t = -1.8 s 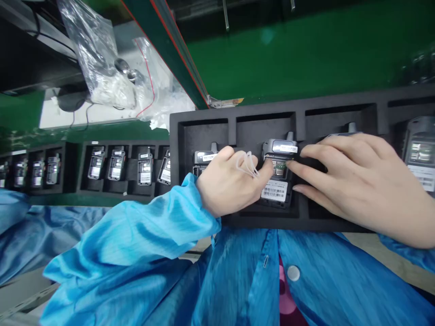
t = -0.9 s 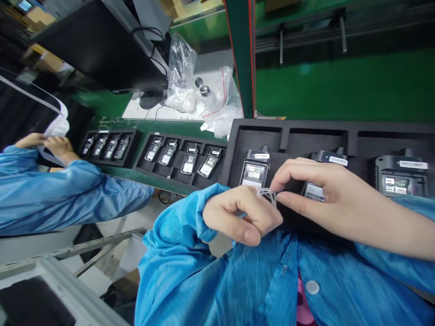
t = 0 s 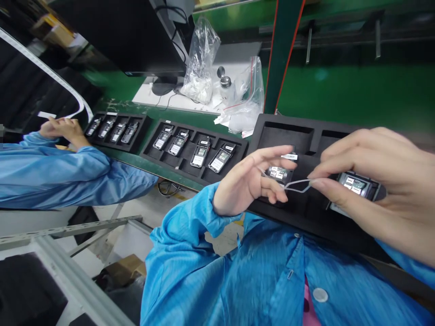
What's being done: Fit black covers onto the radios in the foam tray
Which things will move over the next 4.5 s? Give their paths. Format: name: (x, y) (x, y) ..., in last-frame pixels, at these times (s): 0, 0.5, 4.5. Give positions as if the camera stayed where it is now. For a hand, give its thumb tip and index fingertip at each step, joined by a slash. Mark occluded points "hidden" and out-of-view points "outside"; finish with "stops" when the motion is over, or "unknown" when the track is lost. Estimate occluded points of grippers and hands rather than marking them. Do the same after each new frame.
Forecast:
thin white gasket: (298, 186) (274, 172) (279, 167)
left hand: (258, 159)/(287, 149) (255, 197)/(263, 184) (262, 181)/(265, 159)
right hand: (316, 179)/(318, 178) (285, 168)/(289, 172) unknown

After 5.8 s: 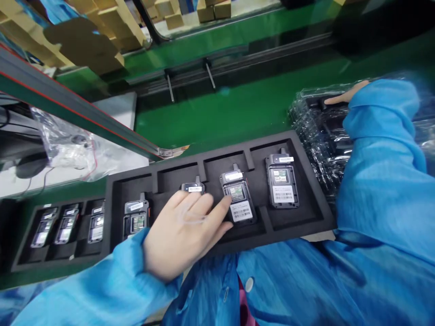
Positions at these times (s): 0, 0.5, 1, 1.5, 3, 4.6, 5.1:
black radio cover: (333, 102) (344, 85) (286, 194) (284, 191) (283, 186) stops
black radio cover: hidden hidden hidden hidden (281, 158) (241, 206) (241, 206)
black radio cover: hidden hidden hidden hidden hidden (390, 118) (328, 148)
bunch of white gaskets: (190, 213) (253, 146) (253, 141) (250, 139) (196, 156) (146, 177) (149, 177)
left hand: (226, 218)/(229, 198) (266, 162)/(277, 154) (264, 158)/(279, 154) (262, 159)/(278, 154) (224, 179)/(227, 169) (188, 191)/(190, 176) (193, 196)/(186, 186)
right hand: (333, 91)/(347, 99) (339, 81)/(370, 58) (287, 182)/(280, 163) (281, 180)/(277, 158) (287, 168)/(293, 123) (395, 107)/outside unknown

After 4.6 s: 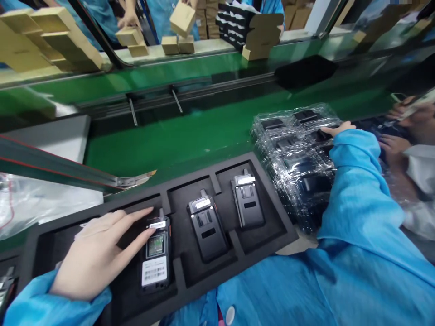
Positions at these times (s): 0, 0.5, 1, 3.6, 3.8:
black radio cover: (322, 136) (281, 166) (141, 268) outside hidden
black radio cover: hidden hidden hidden (21, 318) outside
bunch of white gaskets: (88, 225) (94, 222) (98, 215) outside outside
left hand: (148, 231)/(152, 210) (155, 235)/(148, 223) (142, 231)/(143, 225) outside/(20, 299) outside/(19, 300)

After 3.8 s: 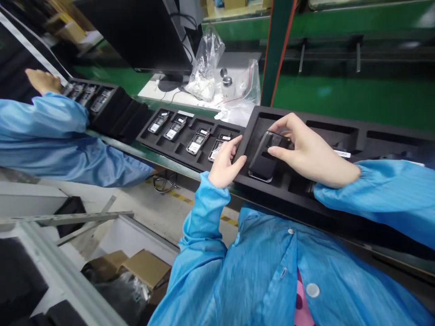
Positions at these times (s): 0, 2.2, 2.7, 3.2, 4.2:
black foam tray: (343, 174) (434, 62) (381, 98) (385, 93) outside
black radio cover: hidden outside (410, 94) (407, 91) outside
black radio cover: hidden (412, 72) (379, 97) (379, 90) hidden
black radio cover: (266, 156) (328, 75) (330, 101) (334, 93) hidden
black radio with white label: (266, 158) (330, 69) (331, 98) (335, 90) hidden
black radio with white label: (336, 158) (424, 62) (377, 94) (379, 87) hidden
black radio with white label: hidden outside (412, 90) (408, 87) outside
right hand: (270, 151)/(273, 133) outside outside outside outside

